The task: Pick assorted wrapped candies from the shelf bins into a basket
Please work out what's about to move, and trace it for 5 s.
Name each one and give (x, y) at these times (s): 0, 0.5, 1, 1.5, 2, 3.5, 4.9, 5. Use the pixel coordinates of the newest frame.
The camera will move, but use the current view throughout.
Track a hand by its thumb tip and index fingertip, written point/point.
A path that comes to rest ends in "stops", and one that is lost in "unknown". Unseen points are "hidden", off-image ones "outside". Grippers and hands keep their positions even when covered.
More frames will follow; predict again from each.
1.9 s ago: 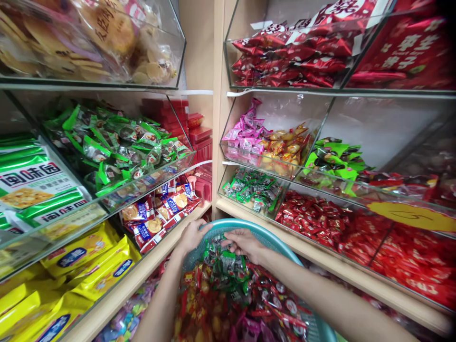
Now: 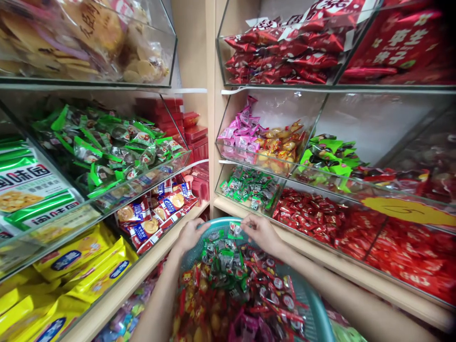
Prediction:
green wrapped candy: (236, 229) (237, 238) hidden hidden hidden hidden hidden hidden
green wrapped candy: hidden hidden hidden hidden (260, 185) (237, 245) hidden hidden
green wrapped candy: hidden hidden hidden hidden hidden hidden (243, 210) (236, 228)
right hand: (241, 225)/(243, 228) (241, 234)/(238, 237) (237, 228)/(235, 229) (260, 189)/(257, 190) (260, 188)/(258, 190) (240, 245)/(238, 240) (245, 210)/(243, 201) (235, 228)/(235, 219)

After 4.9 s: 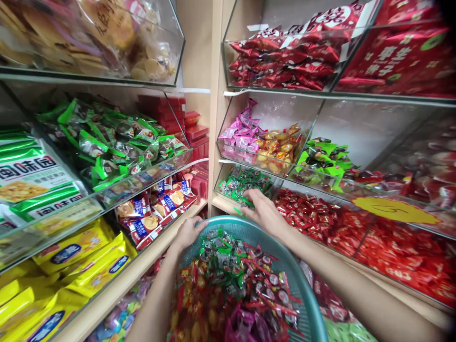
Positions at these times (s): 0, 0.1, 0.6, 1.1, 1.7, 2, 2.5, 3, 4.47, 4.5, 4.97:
green wrapped candy: (242, 208) (234, 226) (215, 247) hidden hidden hidden hidden hidden hidden hidden hidden
green wrapped candy: hidden hidden hidden hidden hidden (259, 184) (241, 209) (235, 262) hidden hidden hidden
right hand: (243, 208)/(242, 199) (233, 225)/(233, 217) (214, 255)/(213, 249) (246, 190)/(249, 186) (252, 190)/(254, 186) (254, 190)/(254, 187) (242, 215)/(237, 202) (240, 277)/(231, 266) (255, 196)/(251, 194) (255, 197)/(251, 196) (249, 197)/(250, 199)

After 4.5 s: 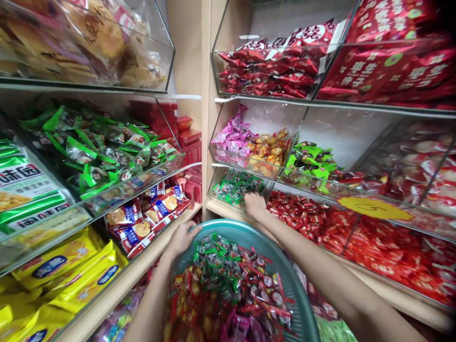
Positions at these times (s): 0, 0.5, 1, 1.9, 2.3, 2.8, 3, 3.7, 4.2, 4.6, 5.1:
teal plastic basket: (236, 294) (236, 296) (237, 297) (235, 280) (235, 279) (234, 277) (232, 270) (234, 272) (235, 275) (237, 284) (238, 298)
green wrapped candy: (248, 193) (245, 201) (217, 236) hidden hidden hidden hidden hidden hidden hidden hidden
right hand: (248, 200)/(245, 199) (242, 200)/(243, 202) (214, 228)/(220, 238) (236, 176)/(244, 175) (235, 186)/(241, 183) (228, 178)/(234, 179) unknown

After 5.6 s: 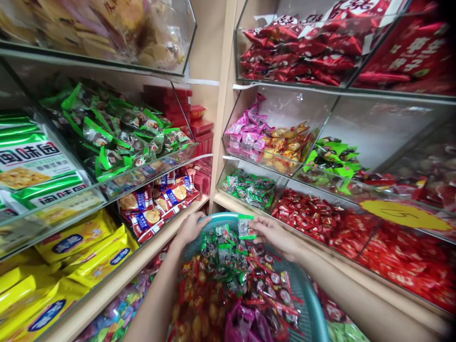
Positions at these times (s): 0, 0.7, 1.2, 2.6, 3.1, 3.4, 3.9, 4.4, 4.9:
green wrapped candy: (246, 227) (237, 234) (235, 233) hidden hidden hidden hidden hidden hidden
green wrapped candy: hidden hidden hidden (250, 194) (237, 240) (227, 248) hidden hidden hidden
right hand: (248, 223)/(252, 227) (235, 228)/(242, 234) (239, 230)/(242, 232) (250, 198)/(252, 195) (236, 245)/(248, 246) (227, 250)/(235, 254) (225, 241)/(232, 242) (242, 195)/(248, 196) (254, 194)/(256, 200)

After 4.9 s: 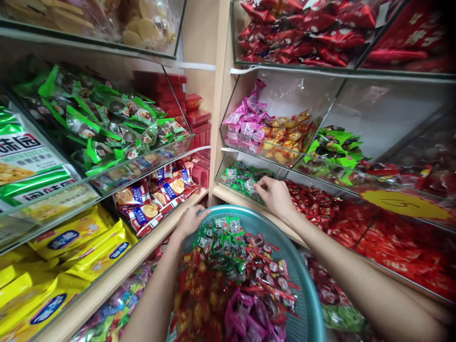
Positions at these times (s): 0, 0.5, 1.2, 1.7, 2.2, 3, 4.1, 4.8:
green wrapped candy: (252, 186) (236, 244) hidden hidden hidden hidden hidden hidden
green wrapped candy: hidden hidden hidden hidden (250, 179) (243, 207) (232, 222) (231, 227)
right hand: (253, 187)/(255, 192) (237, 238)/(240, 243) (233, 230)/(231, 230) (241, 205)/(239, 206) (247, 184)/(252, 173) (242, 207)/(244, 205) (230, 223)/(238, 224) (231, 229)/(235, 226)

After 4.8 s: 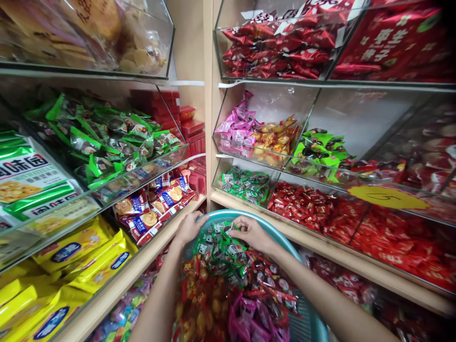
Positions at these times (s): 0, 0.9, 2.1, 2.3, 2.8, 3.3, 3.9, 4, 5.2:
teal plastic basket: (245, 286) (243, 280) (244, 279) (244, 278) (242, 270) (239, 265) (237, 268) (236, 268) (234, 259)
green wrapped candy: hidden (228, 179) (232, 214) (227, 216) hidden hidden hidden hidden hidden
green wrapped candy: hidden hidden hidden hidden (225, 181) (223, 182) (226, 221) (226, 223) hidden
right hand: (229, 233)/(234, 229) (235, 189)/(227, 180) (229, 216)/(231, 214) (225, 217)/(228, 214) (228, 188)/(224, 182) (223, 186)/(221, 177) (226, 225)/(223, 213) (227, 229)/(223, 217) (242, 187)/(235, 177)

